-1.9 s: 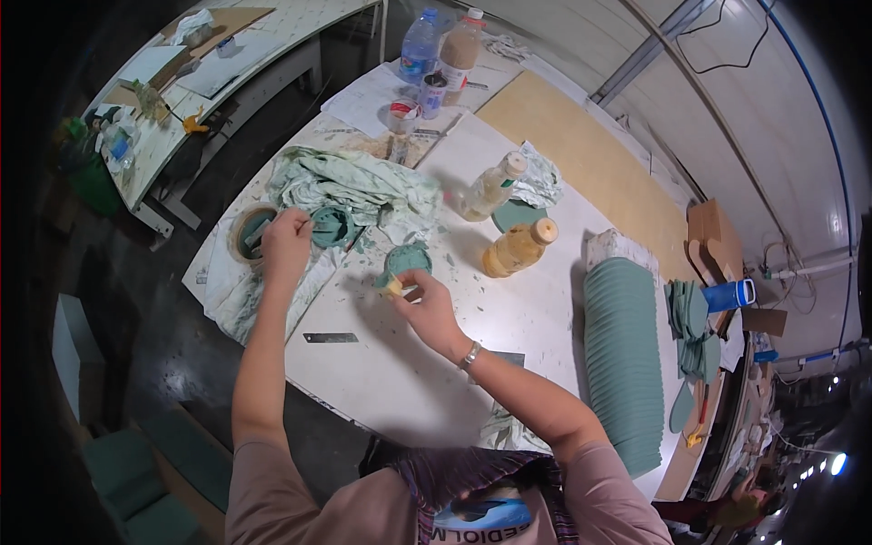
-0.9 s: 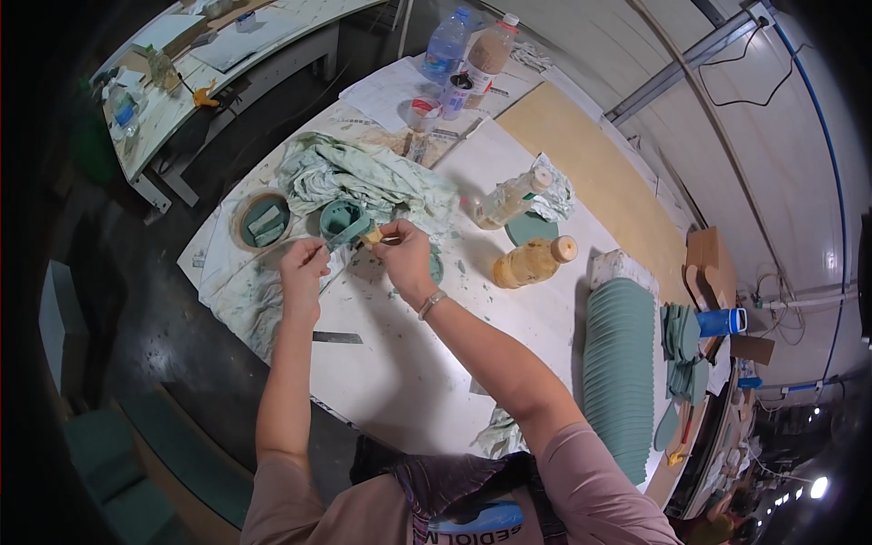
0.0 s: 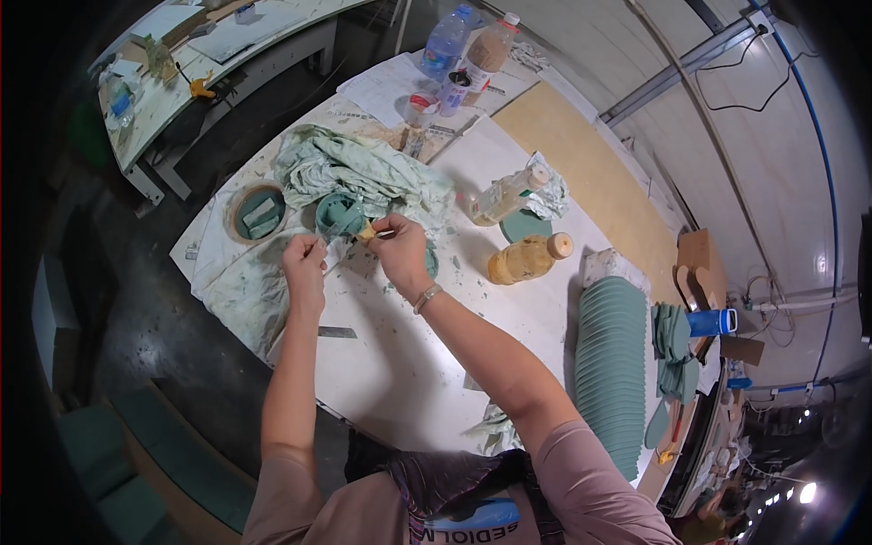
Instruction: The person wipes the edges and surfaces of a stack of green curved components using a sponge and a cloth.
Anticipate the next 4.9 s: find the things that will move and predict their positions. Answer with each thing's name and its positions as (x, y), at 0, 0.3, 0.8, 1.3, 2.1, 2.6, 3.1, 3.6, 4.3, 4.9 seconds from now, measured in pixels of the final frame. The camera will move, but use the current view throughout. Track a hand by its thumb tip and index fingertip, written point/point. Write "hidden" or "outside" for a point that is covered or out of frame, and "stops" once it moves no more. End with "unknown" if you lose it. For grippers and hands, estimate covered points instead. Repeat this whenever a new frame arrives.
small yellow sponge: (365, 232) (366, 234) (365, 238) (369, 247) (424, 326) (464, 365) (544, 423) (589, 423) (607, 374) (605, 349)
long stack of green curved panels: (610, 368) (610, 368) (610, 368) (610, 368) (610, 368) (610, 368) (578, 391) (565, 387) stops
thin metal spatula: (337, 241) (340, 239) (342, 243) (329, 213) hidden hidden hidden hidden hidden hidden
left hand: (324, 243)/(326, 244) (330, 245)/(330, 246) (332, 242)/(331, 243) (318, 226)/(312, 224) (409, 334)/(416, 311) (455, 380)/(461, 350) (539, 439)/(538, 409) (591, 430)/(589, 410) (610, 376)/(608, 361) (607, 354)/(607, 334)
right hand: (373, 242)/(373, 231) (375, 241)/(369, 229) (377, 243)/(371, 230) (377, 258)/(370, 239) (441, 353)/(435, 327) (542, 464)/(541, 455) (614, 488)/(639, 474) (601, 483)/(620, 462) (601, 485)/(612, 468) (604, 486)/(610, 469)

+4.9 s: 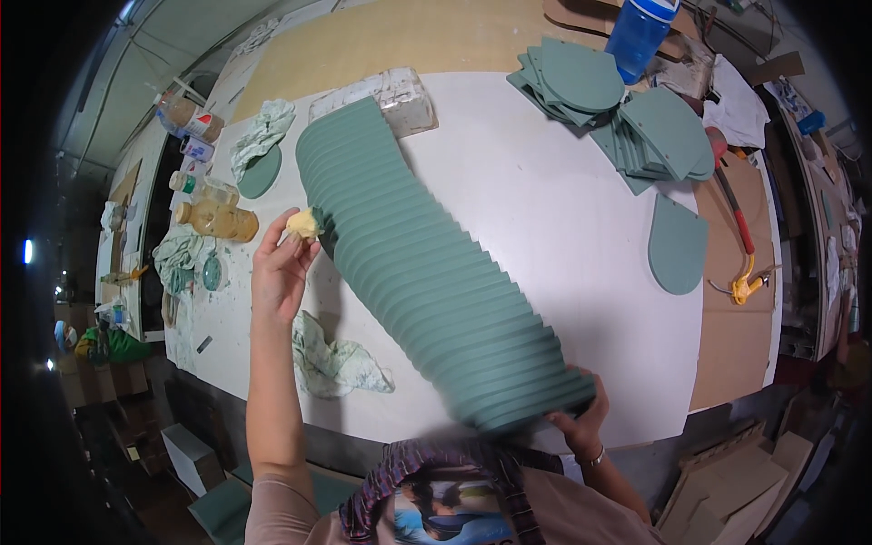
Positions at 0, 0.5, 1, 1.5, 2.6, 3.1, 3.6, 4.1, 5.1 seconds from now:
small yellow sponge: (305, 225) (333, 166) (369, 119) (310, 152) (363, 140) (343, 149) (314, 163) (308, 170) (330, 170)
left hand: (295, 232)/(297, 208) (337, 176)/(331, 152) (365, 126)/(367, 102) (306, 162)/(311, 136) (348, 147)/(372, 124) (329, 158)/(349, 133) (308, 176)/(312, 148) (303, 178)/(313, 151) (319, 183)/(326, 157)

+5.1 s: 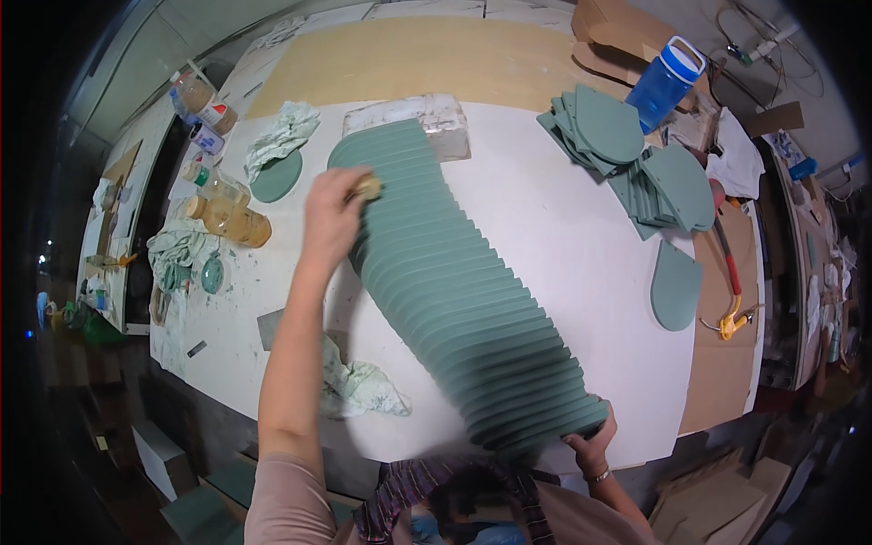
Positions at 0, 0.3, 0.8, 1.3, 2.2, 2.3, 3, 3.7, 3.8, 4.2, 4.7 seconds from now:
small yellow sponge: (368, 188) (345, 202) (380, 198) (329, 223) (342, 245) (346, 249) (354, 291) (321, 222) (323, 200) (401, 134) (400, 137)
long stack of green curved panels: (447, 289) (445, 290) (446, 290) (445, 289) (452, 288) (453, 291) (474, 276) (472, 272) (475, 273) (476, 281) (470, 286)
left hand: (355, 199)/(367, 173) (337, 213)/(350, 187) (368, 208)/(379, 181) (324, 236)/(322, 209) (341, 264)/(335, 239) (345, 261)/(339, 235) (358, 298)/(355, 278) (323, 236)/(320, 211) (324, 209)/(323, 185) (394, 145)/(405, 119) (393, 145)/(408, 124)
right hand: (563, 433)/(584, 400) (564, 434)/(585, 401) (564, 434)/(586, 400) (563, 434)/(584, 400) (570, 431)/(590, 400) (570, 431)/(591, 399) (616, 407)/(610, 397) (614, 410)/(607, 402) (614, 411)/(607, 404) (610, 413)/(604, 408) (606, 417)/(601, 409)

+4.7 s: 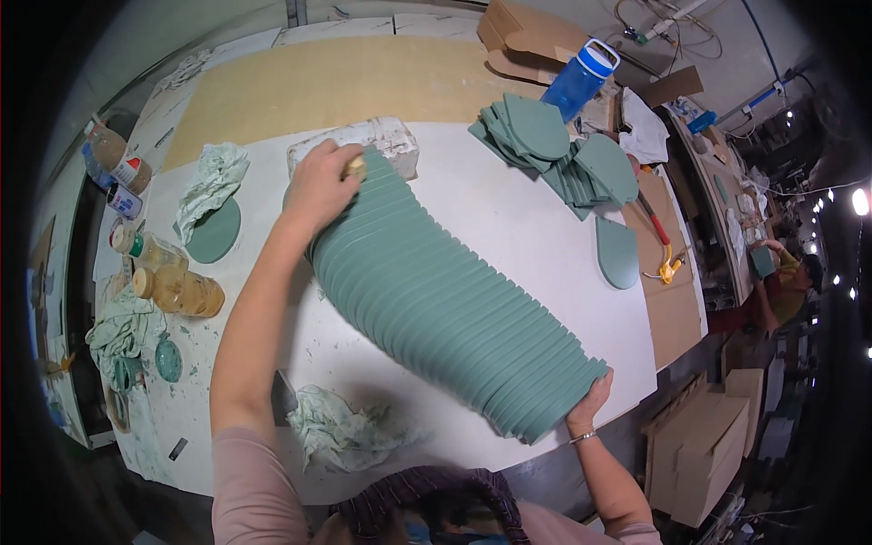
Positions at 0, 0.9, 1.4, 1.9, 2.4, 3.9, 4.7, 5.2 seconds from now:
small yellow sponge: (356, 166) (303, 212) (293, 222) (307, 201) (321, 201) (306, 238) (310, 297) (314, 312)
long stack of green curved panels: (439, 300) (452, 283) (438, 288) stops
left hand: (350, 175)/(361, 152) (307, 223)/(299, 196) (296, 233)/(287, 206) (308, 214)/(304, 186) (318, 217)/(317, 187) (305, 252)/(305, 224) (315, 305)/(305, 281) (320, 321)/(308, 297)
right hand: (602, 374)/(591, 370) (605, 366)/(596, 353) (598, 368)/(592, 360) stops

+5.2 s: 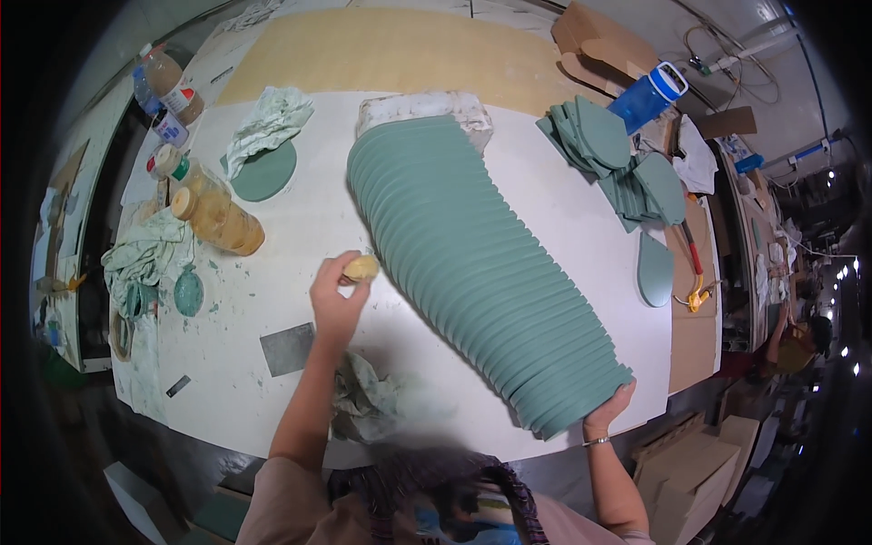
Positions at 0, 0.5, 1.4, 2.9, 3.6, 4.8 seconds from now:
small yellow sponge: (361, 268) (462, 129) (463, 129) (444, 120) (421, 113) (411, 115)
long stack of green curved panels: (477, 274) (478, 281) (470, 284) (476, 292) (472, 292) (473, 283)
left hand: (365, 279)/(359, 253) (455, 136)/(468, 114) (450, 132)/(472, 115) (437, 127)/(450, 105) (418, 119)/(425, 100) (407, 121)/(420, 102)

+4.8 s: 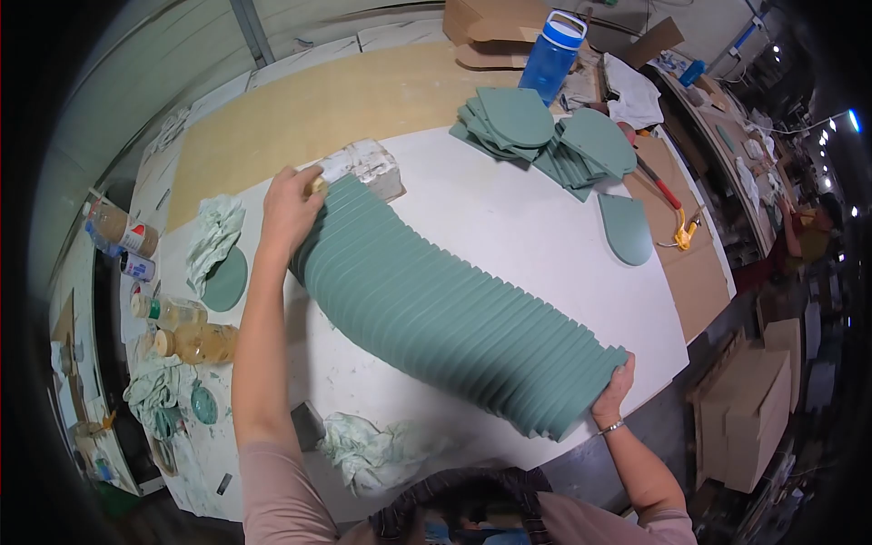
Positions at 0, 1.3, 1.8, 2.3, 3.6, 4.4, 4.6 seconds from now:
small yellow sponge: (317, 187) (279, 232) (272, 277) (287, 285) (314, 210) (288, 250) (350, 213)
left hand: (315, 194)/(320, 171) (280, 243)/(272, 217) (278, 287)/(267, 266) (288, 291)/(278, 269) (308, 220)/(316, 194) (285, 262)/(286, 236) (341, 224)/(345, 196)

